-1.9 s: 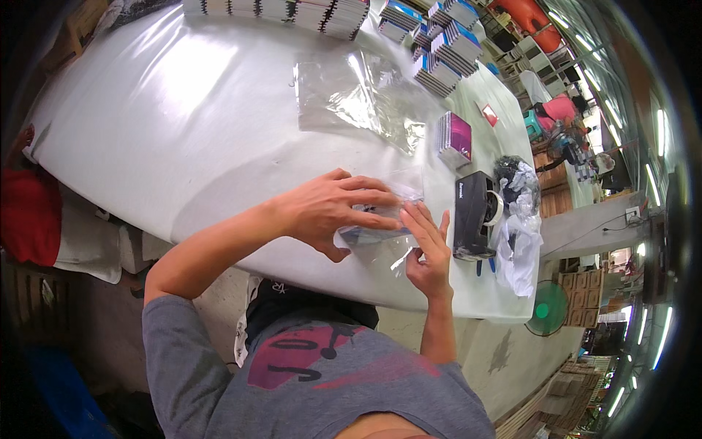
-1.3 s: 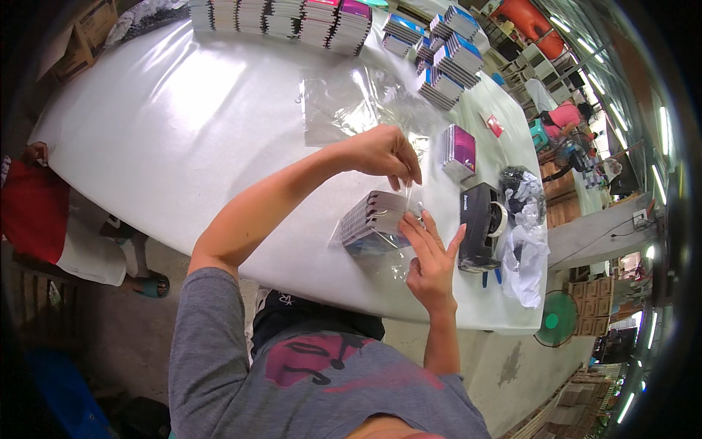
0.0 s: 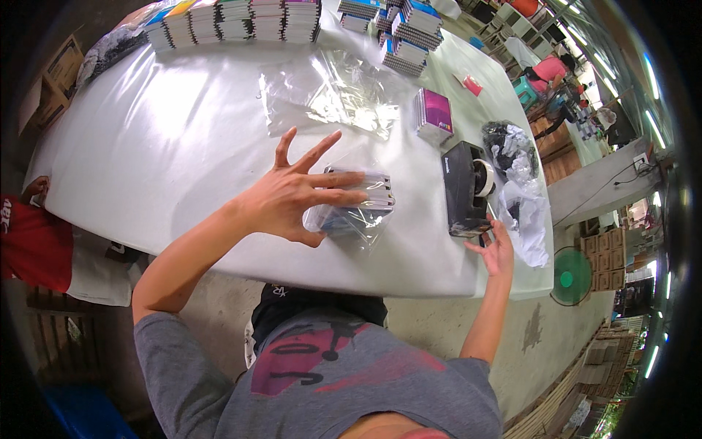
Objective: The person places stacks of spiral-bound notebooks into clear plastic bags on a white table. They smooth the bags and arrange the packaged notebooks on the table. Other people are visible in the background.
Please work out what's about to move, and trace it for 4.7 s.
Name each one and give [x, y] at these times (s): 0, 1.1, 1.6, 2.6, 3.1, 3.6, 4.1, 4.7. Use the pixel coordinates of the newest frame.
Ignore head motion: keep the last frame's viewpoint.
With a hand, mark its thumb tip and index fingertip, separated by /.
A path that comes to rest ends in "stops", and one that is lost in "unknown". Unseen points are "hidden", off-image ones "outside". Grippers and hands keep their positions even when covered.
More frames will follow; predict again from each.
left hand: [315, 233]/[363, 200] [309, 241]/[365, 215] [384, 215]/[389, 211] [361, 163]/[354, 143] [371, 128]/[376, 110] [352, 174]/[351, 169] [354, 205]/[359, 136] [343, 218]/[361, 206]
right hand: [496, 223]/[492, 222] [355, 192]/[355, 124] [388, 223]/[386, 200] [378, 169]/[380, 147] [371, 176]/[370, 147] [370, 175]/[370, 173] [374, 196]/[367, 185] [494, 221]/[495, 216]

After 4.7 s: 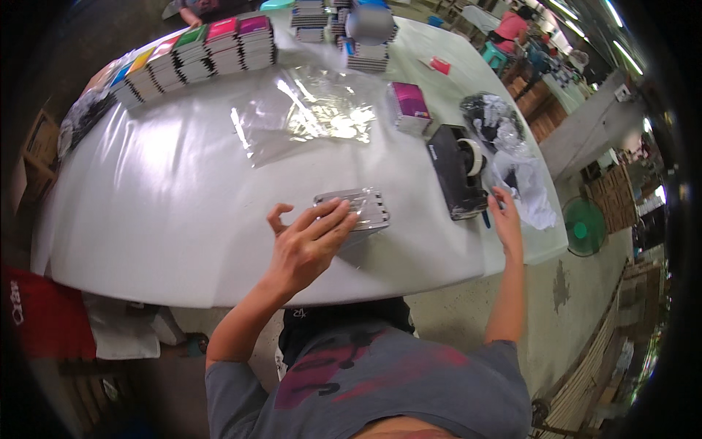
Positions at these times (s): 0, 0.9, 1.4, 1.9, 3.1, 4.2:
stack of spiral notebooks in clear plastic wrap: [353, 215] [348, 215] [350, 215] [352, 215] [376, 203] [341, 224]
left hand: [338, 232]/[352, 217] [339, 233]/[348, 218] [340, 236]/[351, 218] [343, 235]/[343, 204] [366, 229]/[332, 150] [304, 276]/[250, 188]
right hand: [489, 195]/[489, 190] [493, 219]/[488, 217] [471, 221]/[466, 218] [357, 222]/[349, 232] [335, 278]/[334, 252] [401, 245]/[414, 167]

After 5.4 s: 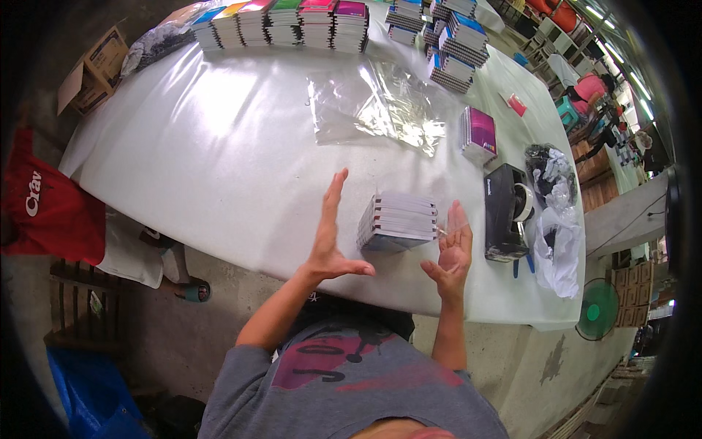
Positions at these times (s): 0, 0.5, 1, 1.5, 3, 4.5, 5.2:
stack of spiral notebooks in clear plastic wrap: [398, 223] [396, 221] [399, 226] [412, 220] [411, 222] [396, 226] [381, 232]
left hand: [381, 274]/[347, 179] [366, 270]/[372, 211] [362, 256]/[409, 224] [358, 257]/[411, 223] [345, 250]/[410, 230] [358, 260]/[407, 234] [429, 209]/[423, 185]
right hand: [411, 267]/[449, 208] [414, 263]/[420, 225] [417, 272]/[404, 241] [408, 183]/[397, 174] [524, 260]/[519, 258] [407, 240]/[408, 224] [409, 233]/[425, 212]

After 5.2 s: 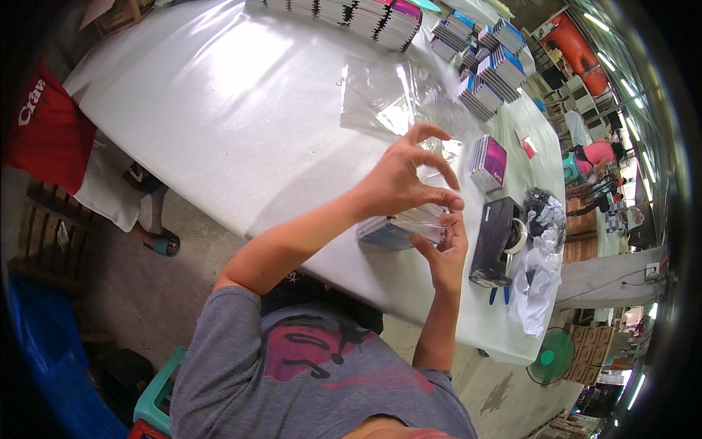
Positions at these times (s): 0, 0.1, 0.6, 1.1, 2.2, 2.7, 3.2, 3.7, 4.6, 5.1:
left hand: [443, 217]/[443, 194] [420, 231]/[421, 193] [421, 208]/[421, 201] [419, 214]/[409, 147] [419, 204]/[417, 189] [429, 175]/[425, 168] [404, 199]/[404, 190] [401, 224]/[430, 144] [386, 225]/[408, 218] unknown
right hand: [416, 236]/[432, 220] [418, 235]/[433, 222] [420, 224]/[444, 194] [425, 203]/[446, 167] [447, 193]/[460, 143] [408, 206]/[416, 199] [411, 203]/[415, 197] [420, 209]/[417, 204] [506, 261]/[497, 269] [506, 297]/[503, 291]

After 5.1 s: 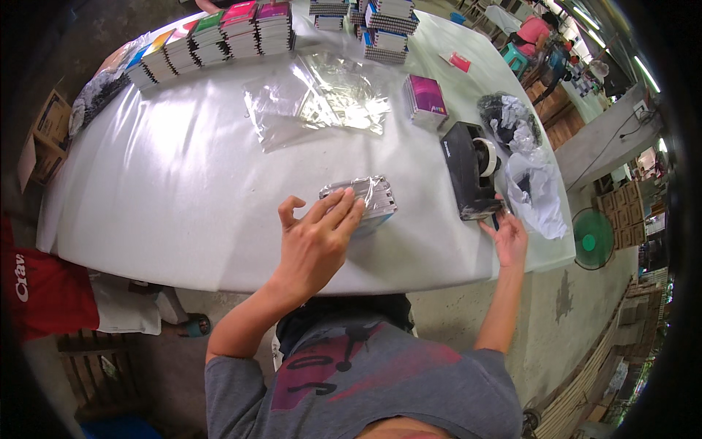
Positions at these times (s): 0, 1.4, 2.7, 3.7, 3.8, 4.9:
stack of spiral notebooks in clear plastic wrap: hidden [362, 204] [363, 202] [453, 100] [453, 88] [425, 87]
right hand: [511, 217]/[504, 213] [367, 210]/[353, 227] [419, 196]/[389, 187] [453, 99]/[476, 75] [458, 85]/[479, 67] [420, 64]/[423, 46]

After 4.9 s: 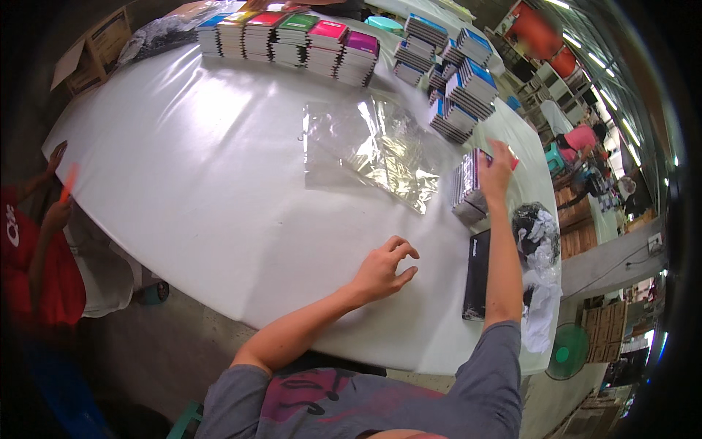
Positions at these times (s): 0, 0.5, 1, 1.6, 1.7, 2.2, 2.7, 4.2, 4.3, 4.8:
clear plastic bag: [382, 148] [372, 149] [381, 135] [384, 201] [384, 207] [404, 242] [397, 252] [380, 253] [382, 253] [383, 259]
left hand: [415, 270]/[414, 258] [388, 250]/[387, 241] [359, 181]/[333, 167] [358, 225]/[346, 177] [358, 230]/[344, 179] [365, 261]/[355, 193] [350, 251]/[329, 187] [297, 253]/[293, 244] [296, 255]/[293, 251] [305, 265]/[286, 247]
right hand: [479, 154]/[489, 138] [348, 170]/[347, 160] [404, 140]/[403, 130] [474, 271]/[466, 242] [454, 281]/[450, 262] [409, 293]/[446, 266] [438, 310]/[453, 290] [432, 309]/[454, 292] [431, 311]/[456, 291] [432, 315]/[456, 297]

